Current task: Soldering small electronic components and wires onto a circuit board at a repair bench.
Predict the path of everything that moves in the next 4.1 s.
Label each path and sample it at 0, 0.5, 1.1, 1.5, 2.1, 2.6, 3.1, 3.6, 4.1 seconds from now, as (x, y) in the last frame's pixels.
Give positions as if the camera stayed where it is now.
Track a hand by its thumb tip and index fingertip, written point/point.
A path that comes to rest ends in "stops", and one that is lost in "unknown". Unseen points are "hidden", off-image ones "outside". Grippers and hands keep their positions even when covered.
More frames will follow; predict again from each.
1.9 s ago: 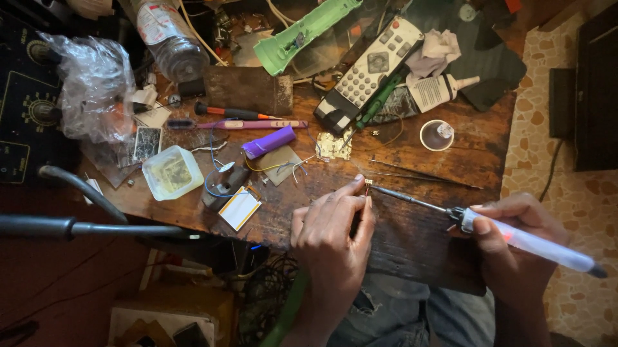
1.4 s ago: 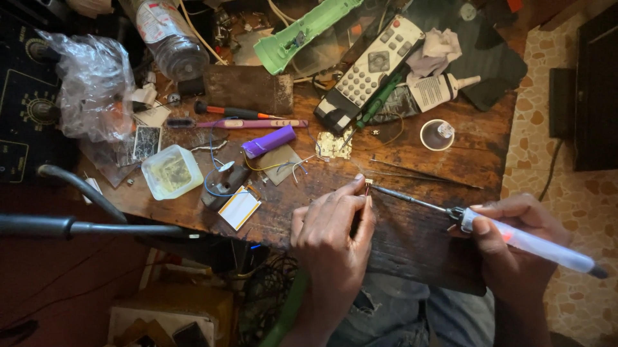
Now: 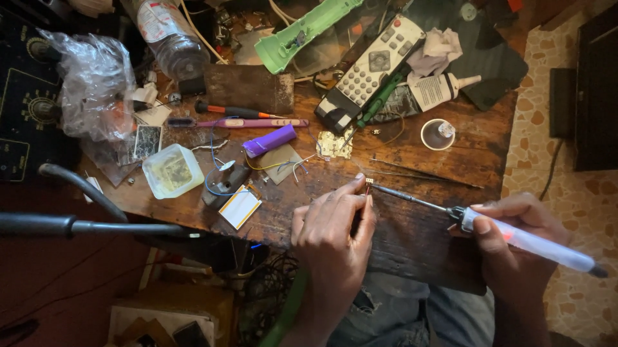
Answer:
right hand: (477, 216)/(481, 213) (478, 217)/(482, 214) (479, 216)/(480, 213) (478, 216)/(481, 213) (489, 219)/(490, 215) (486, 219)/(489, 215) (483, 219)/(485, 216) (486, 219)/(488, 215) (490, 219)/(490, 215)

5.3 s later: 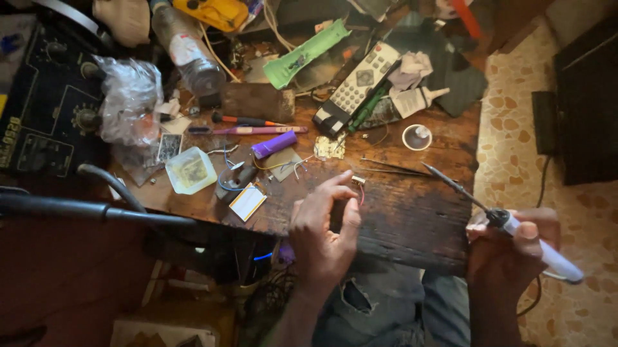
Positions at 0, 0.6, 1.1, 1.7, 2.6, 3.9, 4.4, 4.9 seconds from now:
soldering iron with translucent white handle: (502, 221) (468, 234) (413, 219) (414, 199) (450, 225) (446, 222) (447, 220) (488, 227)
left hand: (352, 204)/(357, 201) (370, 216)/(365, 195) (352, 216)/(361, 189) (344, 224)/(360, 191) (339, 208)/(349, 193) (274, 188)/(270, 175) (263, 186)/(261, 177) (380, 241)/(381, 236)
right hand: (529, 226)/(517, 219) (459, 269)/(442, 248) (369, 246)/(393, 244) (356, 226)/(389, 218) (407, 240)/(427, 233) (414, 247)/(424, 237) (414, 245)/(423, 236) (425, 258)/(461, 251)

